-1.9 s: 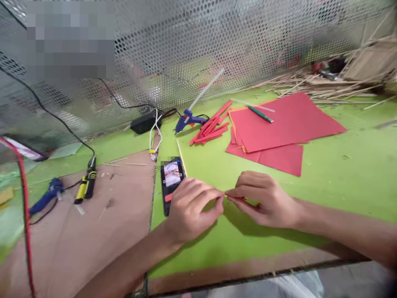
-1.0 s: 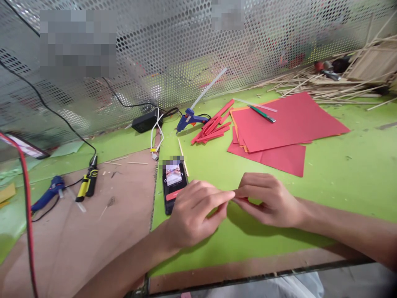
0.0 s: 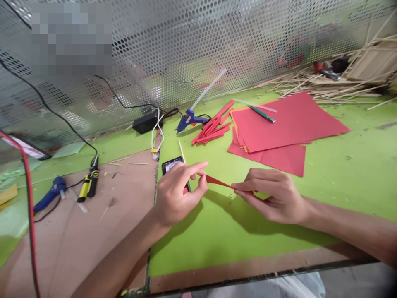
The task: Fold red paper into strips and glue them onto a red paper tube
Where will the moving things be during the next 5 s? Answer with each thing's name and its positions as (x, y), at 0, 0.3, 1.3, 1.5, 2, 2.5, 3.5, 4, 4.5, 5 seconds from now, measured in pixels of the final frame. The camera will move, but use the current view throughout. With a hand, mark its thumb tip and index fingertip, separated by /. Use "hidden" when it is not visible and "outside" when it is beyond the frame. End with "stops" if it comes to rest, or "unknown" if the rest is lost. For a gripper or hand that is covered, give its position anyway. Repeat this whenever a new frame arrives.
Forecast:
small red paper piece: (226, 185) (229, 188) (230, 196) (231, 190) (222, 184) (227, 185) (226, 189) stops
left hand: (199, 173)/(208, 163) (209, 183)/(214, 169) (222, 202)/(237, 200) (221, 201)/(233, 199) (212, 178)/(205, 172) (228, 197)/(225, 172) (215, 191)/(224, 178) (222, 192)/(225, 177) (219, 195)/(226, 178) (221, 193)/(224, 177)
right hand: (241, 190)/(233, 192) (240, 189)/(232, 190) (238, 194)/(234, 197) (242, 182)/(237, 185) (232, 186)/(227, 186) (230, 190)/(228, 189) (235, 183)/(228, 180) (238, 185)/(224, 175) (237, 189)/(224, 178) (237, 188)/(223, 176)

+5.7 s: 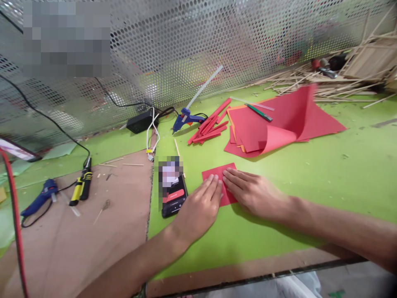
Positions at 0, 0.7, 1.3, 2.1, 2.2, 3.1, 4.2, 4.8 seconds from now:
small red paper piece: (222, 185) (222, 184) (225, 185) (225, 187) (223, 186) (226, 191) stops
left hand: (216, 195)/(223, 184) (217, 196)/(223, 184) (224, 197)/(223, 182) (224, 200)/(223, 184) (223, 200)/(223, 185) (226, 205)/(228, 190) (226, 205)/(226, 183) (222, 195)/(227, 182)
right hand: (236, 190)/(223, 179) (235, 190)/(222, 180) (238, 171)/(229, 169) (240, 180)/(234, 167) (236, 179)/(234, 168) (231, 193)/(220, 185) (232, 194)/(222, 185) (245, 211)/(235, 204)

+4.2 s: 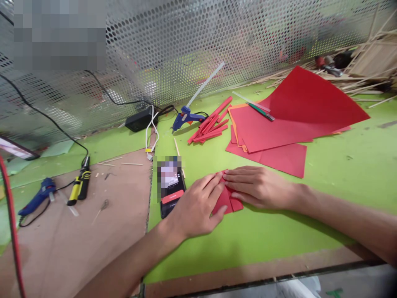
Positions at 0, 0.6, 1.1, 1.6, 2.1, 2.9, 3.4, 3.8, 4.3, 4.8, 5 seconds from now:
left hand: (226, 206)/(226, 184) (223, 196)/(228, 182) (227, 192)/(228, 185) (232, 199)/(228, 183) (236, 204)/(228, 185) (233, 199)/(228, 187) (233, 199)/(228, 182) (232, 198)/(229, 185) (232, 200)/(229, 181) (235, 205)/(229, 181) (235, 205)/(228, 186)
right hand: (233, 195)/(223, 186) (246, 213)/(236, 205) (248, 215)/(236, 207) (247, 216)/(238, 208) (247, 216)/(238, 208) (242, 206)/(232, 200) (242, 207)/(234, 202) (235, 193)/(226, 179) (240, 209)/(237, 198) (255, 243)/(256, 235) (251, 222)/(243, 214)

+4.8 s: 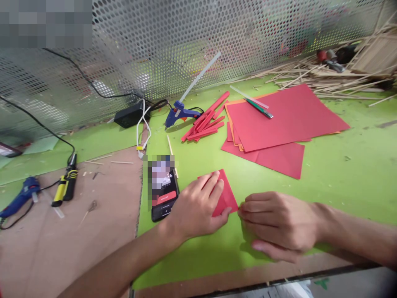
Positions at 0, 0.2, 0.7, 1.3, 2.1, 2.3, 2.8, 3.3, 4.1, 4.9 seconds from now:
left hand: (229, 206)/(224, 182) (229, 207)/(223, 187) (229, 209)/(225, 197) (212, 197)/(209, 169) (200, 183)/(218, 182) (195, 187)/(208, 186) (203, 196)/(210, 200) (215, 200)/(223, 187) (223, 217)/(224, 190) (225, 227)/(224, 191)
right hand: (248, 247)/(250, 238) (245, 226)/(237, 218) (233, 198)/(223, 179) (232, 209)/(222, 193) (233, 209)/(224, 196) (233, 210)/(224, 197) (234, 209)/(226, 198) (233, 210)/(227, 198) (233, 210)/(231, 199) (236, 209)/(232, 199)

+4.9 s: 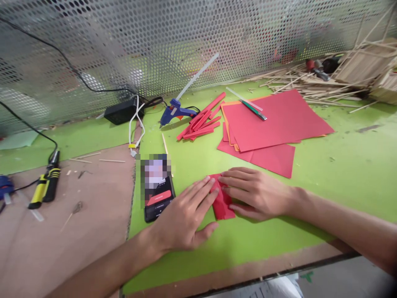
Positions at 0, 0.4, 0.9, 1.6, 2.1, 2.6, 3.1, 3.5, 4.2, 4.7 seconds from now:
left hand: (219, 226)/(220, 190) (212, 217)/(219, 190) (210, 216)/(219, 190) (209, 215)/(219, 189) (210, 215)/(220, 188) (210, 215)/(220, 188) (210, 215)/(219, 188) (211, 215)/(217, 190) (207, 215)/(218, 202) (216, 249)/(220, 246)
right hand: (230, 208)/(226, 198) (229, 203)/(223, 197) (230, 202)/(218, 192) (230, 200)/(219, 192) (230, 201)/(220, 192) (229, 198)/(218, 190) (228, 197)/(216, 188) (227, 199)/(215, 187) (231, 197)/(217, 187) (233, 196)/(216, 187)

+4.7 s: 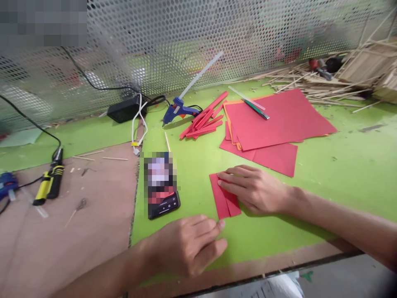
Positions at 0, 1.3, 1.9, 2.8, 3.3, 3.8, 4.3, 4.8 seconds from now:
small red paper piece: (225, 195) (224, 196) (224, 197) (219, 195) (218, 193) (218, 194) (222, 204) (223, 205)
left hand: (218, 246)/(223, 243) (216, 236)/(223, 223) (212, 207)/(215, 187) (212, 203)/(211, 204) (209, 191)/(213, 181) (208, 192)/(211, 189) (213, 213)/(216, 202) (218, 207)/(220, 206)
right hand: (235, 194)/(218, 186) (228, 201)/(218, 186) (229, 205)/(218, 187) (230, 192)/(226, 187) (230, 189)/(223, 184) (230, 185)/(226, 184) (234, 209)/(237, 208) (231, 202)/(228, 204)

